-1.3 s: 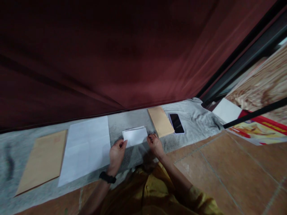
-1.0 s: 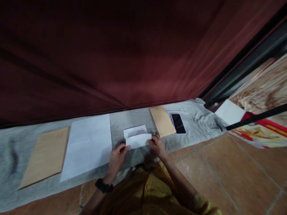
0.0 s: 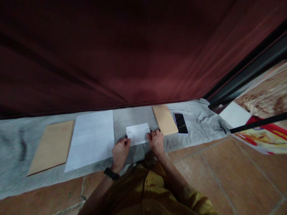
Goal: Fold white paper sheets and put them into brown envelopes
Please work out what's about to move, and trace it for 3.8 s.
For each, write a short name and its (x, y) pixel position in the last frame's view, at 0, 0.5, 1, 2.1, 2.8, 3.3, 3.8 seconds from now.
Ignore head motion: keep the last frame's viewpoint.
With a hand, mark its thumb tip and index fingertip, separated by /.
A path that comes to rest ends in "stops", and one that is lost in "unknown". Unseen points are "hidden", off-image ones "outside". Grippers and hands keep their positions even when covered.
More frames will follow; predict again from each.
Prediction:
left hand: (128, 140)/(128, 144) (129, 138)/(125, 137) (139, 146)/(140, 137) (140, 144)/(137, 134) (138, 139)/(136, 132) (138, 138)/(135, 129) (135, 138)/(132, 129)
right hand: (149, 134)/(150, 136) (148, 132)/(150, 134) (148, 130)/(149, 132) (147, 127)/(150, 129) (147, 127)/(150, 129) (147, 129)/(149, 128) (139, 135)/(140, 127)

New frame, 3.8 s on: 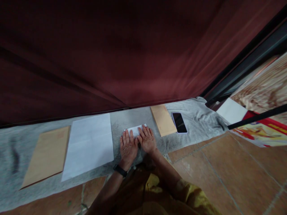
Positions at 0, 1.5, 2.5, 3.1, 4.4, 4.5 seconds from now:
left hand: (134, 140)/(131, 131) (133, 144)/(138, 136) (137, 137)/(140, 135) (128, 139)/(126, 137) (138, 143)/(136, 134) (137, 143)/(134, 134)
right hand: (138, 137)/(139, 129) (147, 135)/(146, 128) (151, 131)/(148, 129) (143, 138)/(143, 138) (139, 142)/(140, 132) (140, 141)/(140, 132)

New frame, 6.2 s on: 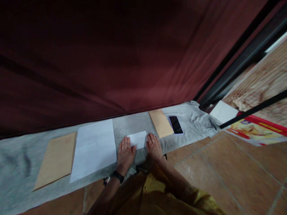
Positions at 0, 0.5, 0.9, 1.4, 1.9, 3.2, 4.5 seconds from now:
left hand: (134, 146)/(128, 138) (132, 146)/(127, 138) (144, 148)/(142, 139) (133, 153)/(128, 144) (142, 153)/(140, 143) (141, 158)/(136, 147) (133, 146)/(134, 141)
right hand: (147, 143)/(146, 136) (141, 143)/(142, 135) (144, 143)/(143, 135) stops

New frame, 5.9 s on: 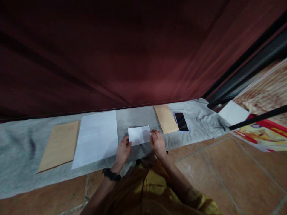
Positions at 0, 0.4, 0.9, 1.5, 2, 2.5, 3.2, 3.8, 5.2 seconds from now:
left hand: (132, 143)/(131, 140) (129, 142)/(128, 137) (139, 141)/(138, 132) (138, 142)/(136, 133) (138, 148)/(135, 138) (138, 151)/(135, 141) (143, 140)/(140, 131) (141, 140)/(139, 130) (137, 137)/(137, 125)
right hand: (151, 137)/(149, 132) (142, 140)/(142, 133) (143, 140)/(143, 133) (143, 138)/(143, 129) (145, 138)/(146, 129) (145, 139)/(146, 130) (145, 139)/(146, 130) (150, 138)/(152, 130) (151, 131)/(151, 133)

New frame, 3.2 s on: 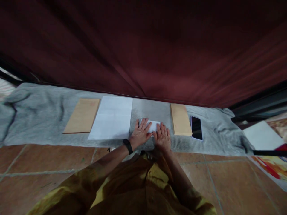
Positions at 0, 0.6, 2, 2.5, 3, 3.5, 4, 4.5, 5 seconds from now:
small folded white paper: (151, 127) (151, 128) (154, 127) (154, 126) (154, 127) (153, 125) (152, 126) (150, 134) (151, 129)
left hand: (152, 134)/(151, 124) (151, 133)/(151, 123) (149, 129)/(151, 117) (146, 130)/(157, 123) (144, 132)/(154, 124) (145, 127)/(149, 121) (142, 132)/(143, 131) (136, 149)/(144, 147) (141, 137)/(140, 140)
right hand: (155, 133)/(158, 125) (160, 134)/(163, 126) (163, 127)/(162, 129) (163, 129)/(163, 130) (163, 130)/(164, 124) (163, 129)/(162, 122) (163, 136)/(161, 134) (163, 152)/(155, 146) (160, 138)/(159, 139)

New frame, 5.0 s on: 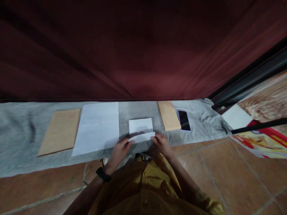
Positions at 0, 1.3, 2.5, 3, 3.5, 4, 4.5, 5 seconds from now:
left hand: (132, 141)/(132, 144) (141, 138)/(143, 133) (140, 133)/(139, 126) (141, 132)/(140, 125) (141, 132)/(139, 124) (140, 133)/(140, 124) (136, 137)/(133, 127) (137, 145)/(137, 134)
right hand: (152, 137)/(152, 139) (151, 130)/(152, 132) (150, 125)/(153, 127) (150, 125)/(153, 127) (148, 127)/(149, 125) (144, 131)/(145, 124) (146, 131)/(149, 123) (146, 130)/(148, 122)

